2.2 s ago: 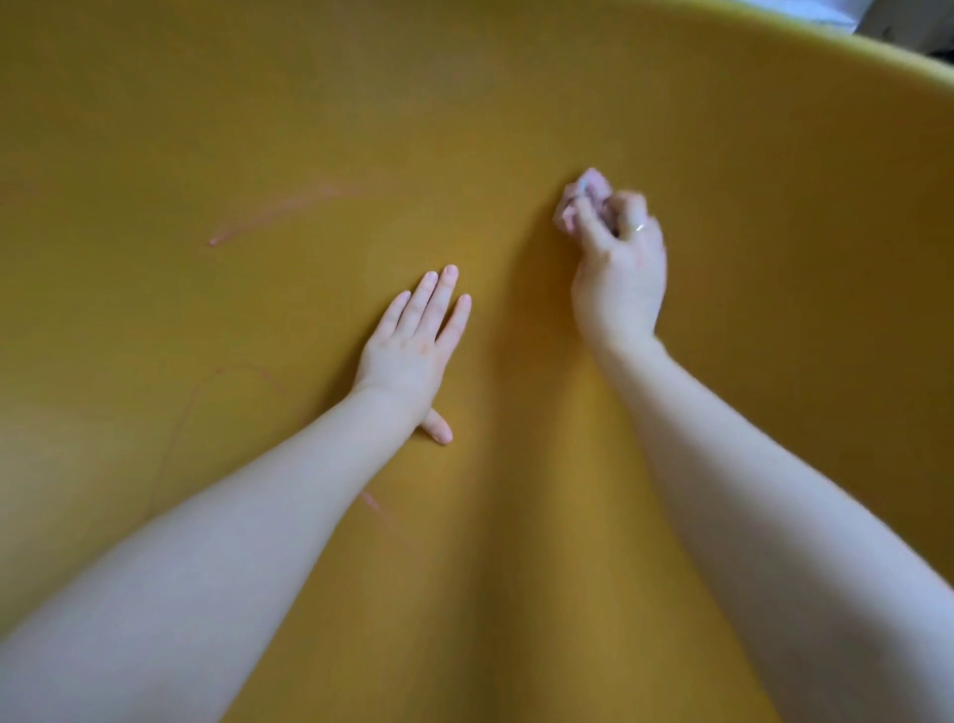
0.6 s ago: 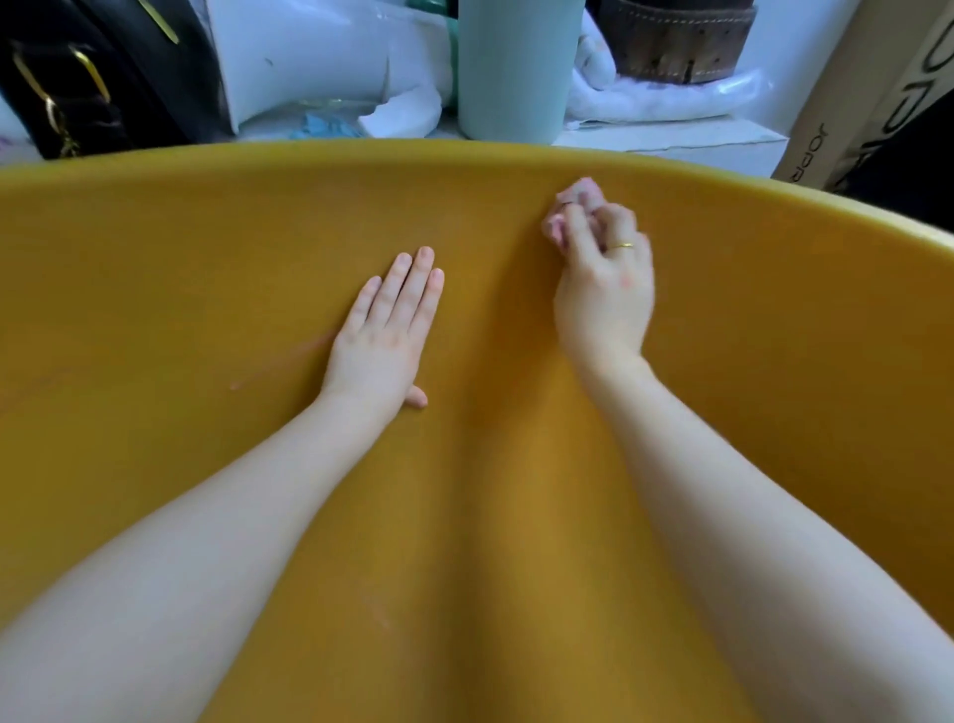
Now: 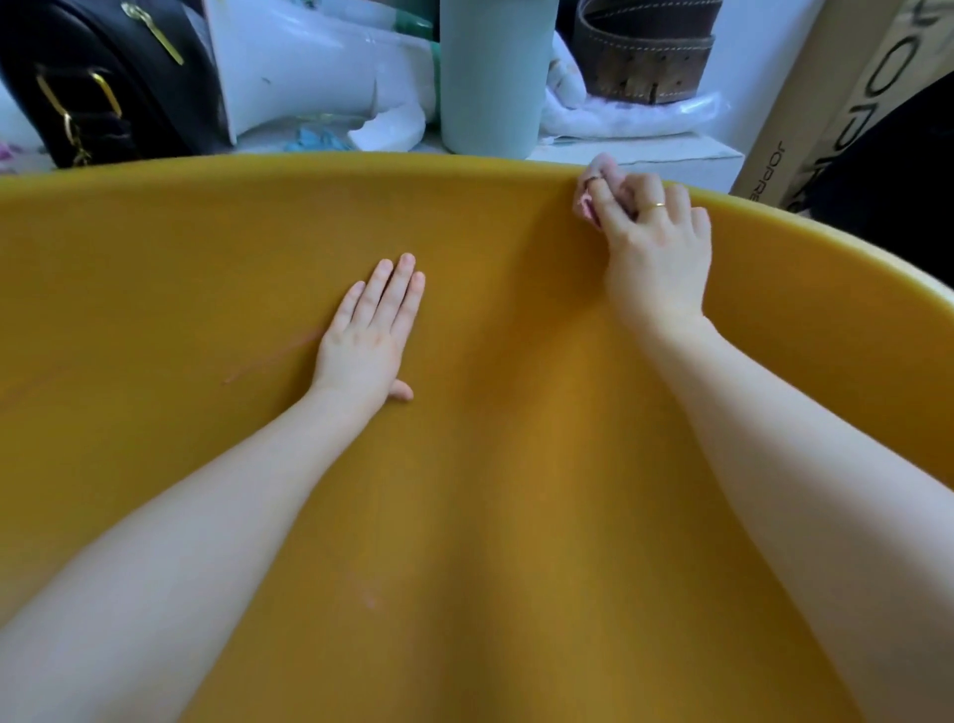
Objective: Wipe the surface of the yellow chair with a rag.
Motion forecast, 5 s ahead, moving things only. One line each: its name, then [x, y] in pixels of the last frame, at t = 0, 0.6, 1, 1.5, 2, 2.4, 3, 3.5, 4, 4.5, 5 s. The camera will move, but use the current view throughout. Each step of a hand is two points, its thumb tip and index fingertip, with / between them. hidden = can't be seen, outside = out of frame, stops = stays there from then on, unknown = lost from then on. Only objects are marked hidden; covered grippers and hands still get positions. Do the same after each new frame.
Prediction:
pink rag: [602, 191] [369, 274] [393, 228] [347, 310] [347, 410] [307, 241] [293, 385] [236, 393] [188, 183] [249, 490] [299, 354]
left hand: [418, 390]/[416, 263] [319, 395]/[276, 259] [325, 392]/[270, 258] [324, 390]/[268, 260] [305, 425]/[239, 303] [285, 456]/[211, 339] [219, 441]/[159, 315] [192, 428]/[103, 277] [202, 417]/[96, 279] [197, 416]/[116, 297] [256, 458]/[177, 333]
right hand: [620, 217]/[601, 182] [393, 281]/[373, 264] [406, 237]/[384, 217] [351, 304]/[343, 305] [352, 416]/[331, 404] [320, 244]/[296, 234] [301, 398]/[283, 383] [247, 404]/[225, 388] [221, 197]/[178, 170] [257, 497]/[238, 490] [319, 349]/[295, 347]

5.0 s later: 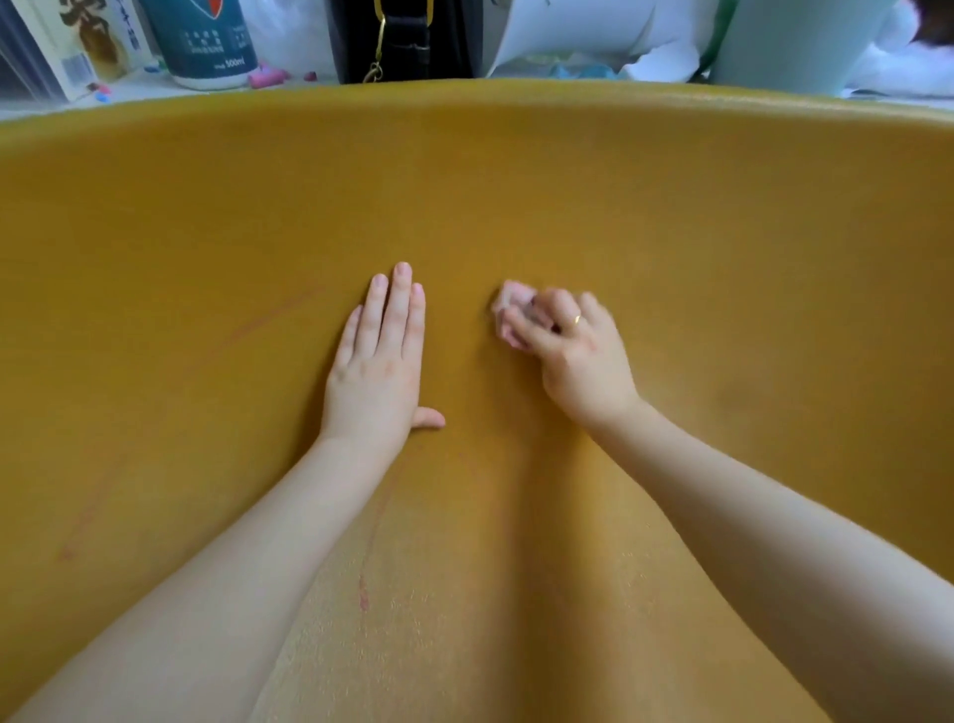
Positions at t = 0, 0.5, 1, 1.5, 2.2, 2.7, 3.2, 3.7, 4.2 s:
pink rag: [517, 313] [632, 350] [631, 542] [684, 436] [596, 515] [462, 658] [485, 638] [540, 506] [433, 636]
left hand: [449, 416]/[409, 273] [553, 483]/[507, 360] [567, 504]/[503, 364] [567, 505]/[507, 367] [414, 691]/[337, 517] [403, 692]/[310, 528] [405, 687]/[313, 533] [415, 674]/[322, 524] [412, 665]/[324, 518]
right hand: [547, 310]/[508, 306] [656, 360]/[620, 345] [657, 559]/[612, 547] [714, 470]/[670, 436] [611, 520]/[599, 536] [484, 675]/[464, 685] [505, 662]/[471, 648] [551, 517]/[530, 517] [465, 639]/[429, 648]

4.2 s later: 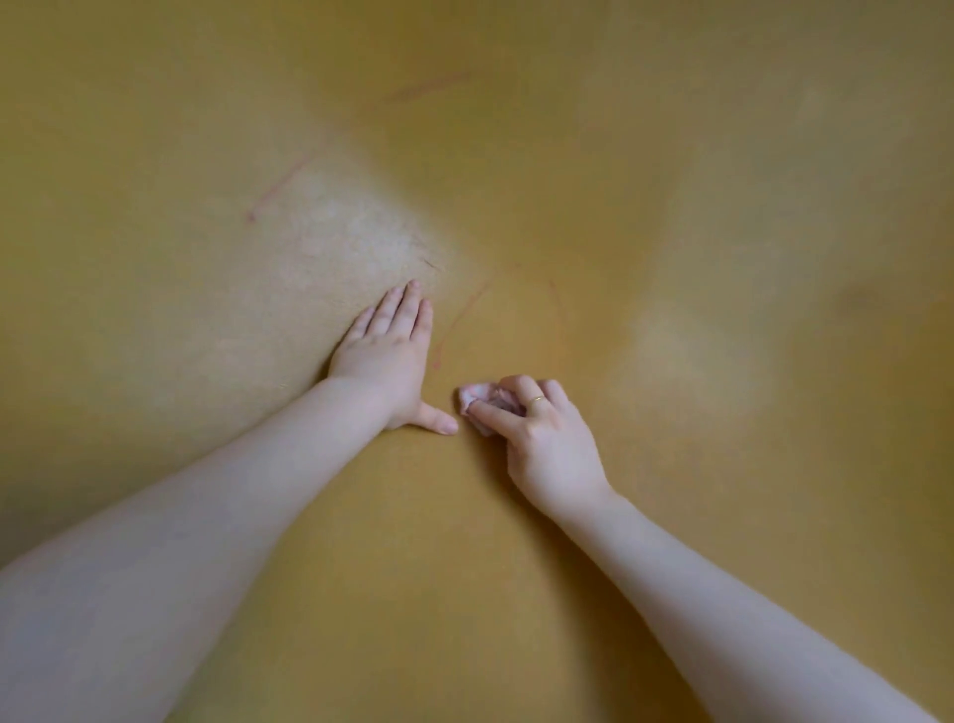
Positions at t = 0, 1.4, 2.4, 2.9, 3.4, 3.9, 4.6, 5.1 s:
pink rag: [486, 405] [480, 357] [441, 323] [387, 411] [464, 287] [318, 345] [239, 358] [406, 248]
left hand: [462, 422]/[425, 287] [458, 417]/[394, 283] [396, 440]/[328, 285] [399, 439]/[329, 285] [371, 439]/[313, 282] [254, 454]/[173, 266] [250, 451]/[164, 256] [261, 332]/[157, 147]
right hand: [513, 413]/[479, 418] [503, 363]/[470, 372] [442, 331]/[431, 329] [410, 436]/[373, 430] [475, 321]/[439, 301] [340, 358]/[300, 352] [281, 383]/[220, 359] [418, 283]/[393, 242]

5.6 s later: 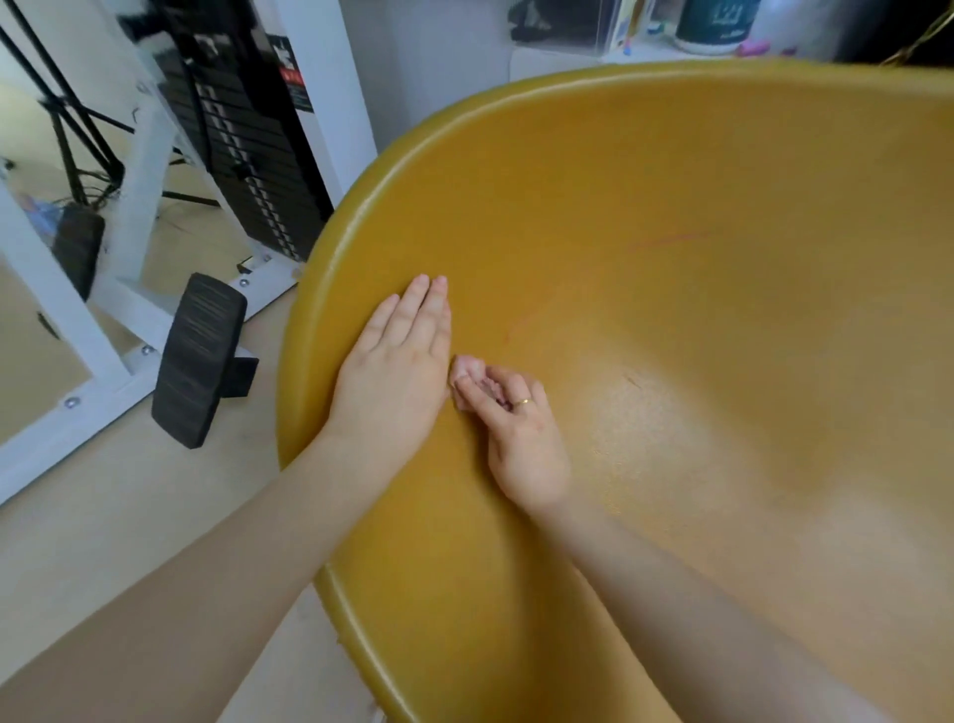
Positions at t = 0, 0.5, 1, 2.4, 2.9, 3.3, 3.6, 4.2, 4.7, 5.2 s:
pink rag: [474, 383] [476, 332] [500, 189] [554, 359] [546, 313] [564, 214] [575, 173] [621, 123] [641, 334] [664, 190]
left hand: [455, 356]/[443, 280] [423, 377]/[386, 235] [439, 378]/[417, 227] [485, 367]/[484, 230] [476, 391]/[462, 239] [495, 346]/[497, 213] [506, 331]/[519, 193] [537, 331]/[548, 182] [540, 331]/[548, 185] [549, 332]/[562, 185]
right hand: [494, 407]/[457, 371] [483, 357]/[458, 335] [468, 237]/[483, 188] [534, 390]/[529, 353] [516, 351]/[522, 305] [527, 257]/[544, 209] [545, 224]/[555, 172] [578, 181]/[597, 119] [608, 356]/[621, 321] [618, 243]/[638, 187]

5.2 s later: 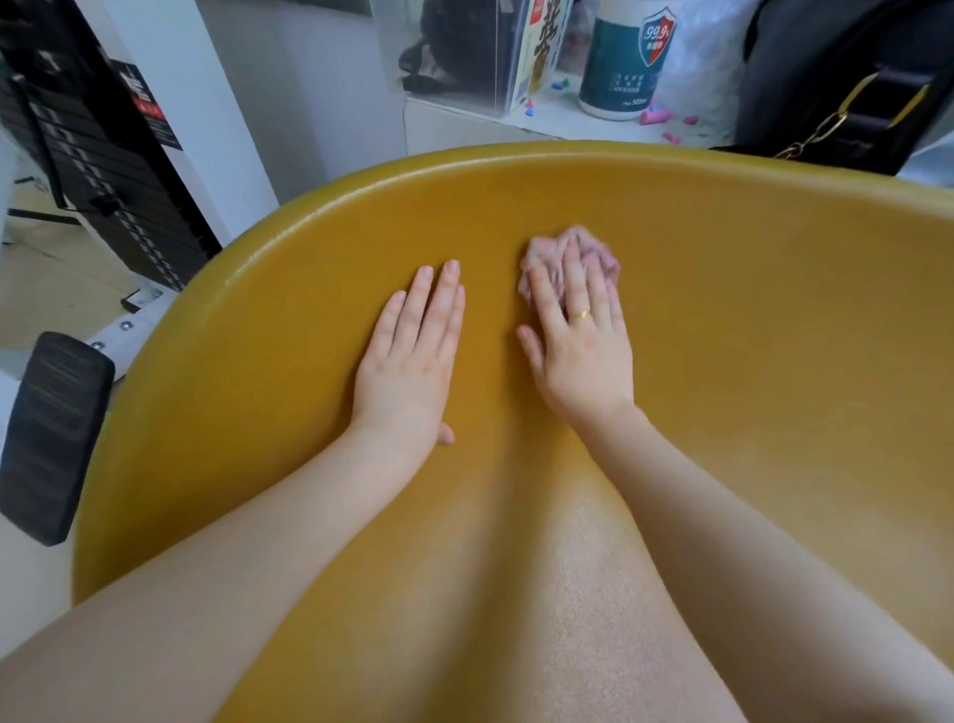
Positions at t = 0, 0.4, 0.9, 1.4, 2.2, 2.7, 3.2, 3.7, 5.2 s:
pink rag: [568, 265] [592, 351] [602, 382] [674, 176] [674, 218] [859, 248] [511, 445] [557, 441] [892, 492]
left hand: [455, 420]/[453, 271] [501, 402]/[512, 250] [503, 403]/[512, 256] [518, 377]/[540, 225] [525, 372]/[550, 232] [528, 374]/[568, 243] [488, 473]/[509, 332] [488, 481]/[507, 338] [576, 639]/[586, 490]
right hand: [524, 321]/[541, 260] [547, 392]/[567, 337] [560, 416]/[576, 367] [609, 236]/[647, 164] [615, 268]/[646, 203] [754, 289]/[825, 241] [492, 481]/[500, 436] [520, 474]/[537, 422] [844, 539]/[860, 484]

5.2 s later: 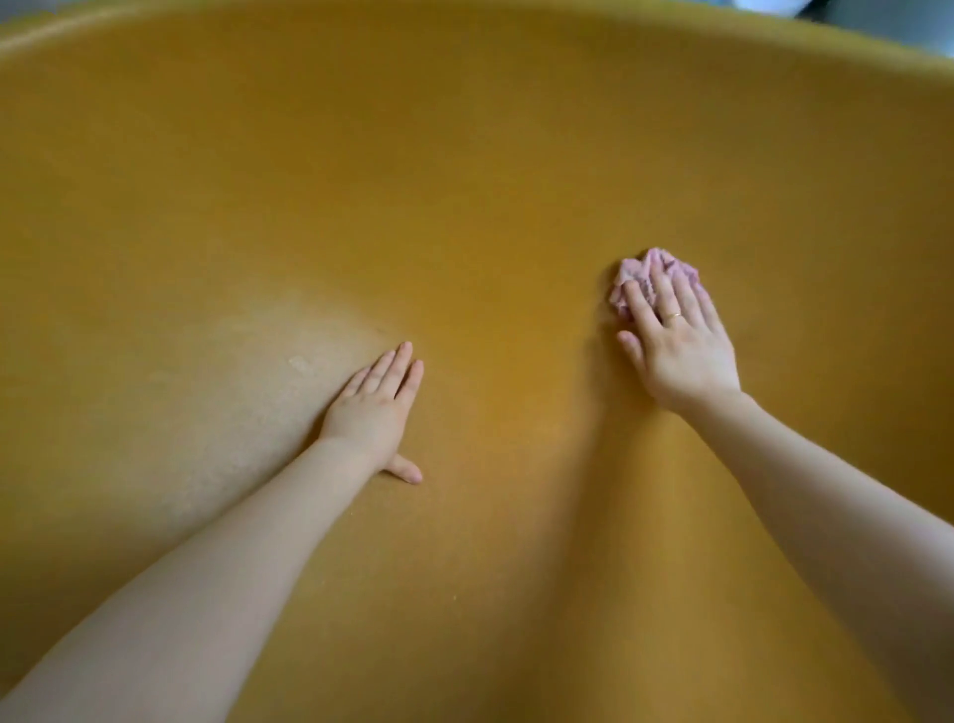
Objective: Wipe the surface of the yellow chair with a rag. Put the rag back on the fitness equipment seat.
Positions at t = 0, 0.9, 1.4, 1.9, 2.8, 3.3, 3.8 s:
pink rag: [651, 285] [281, 348] [170, 431] hidden hidden hidden hidden
left hand: [428, 472]/[418, 348] [84, 439]/[120, 364] [80, 379]/[201, 323] unknown
right hand: [621, 330]/[635, 288] [242, 367]/[285, 333] [214, 445]/[152, 422] unknown

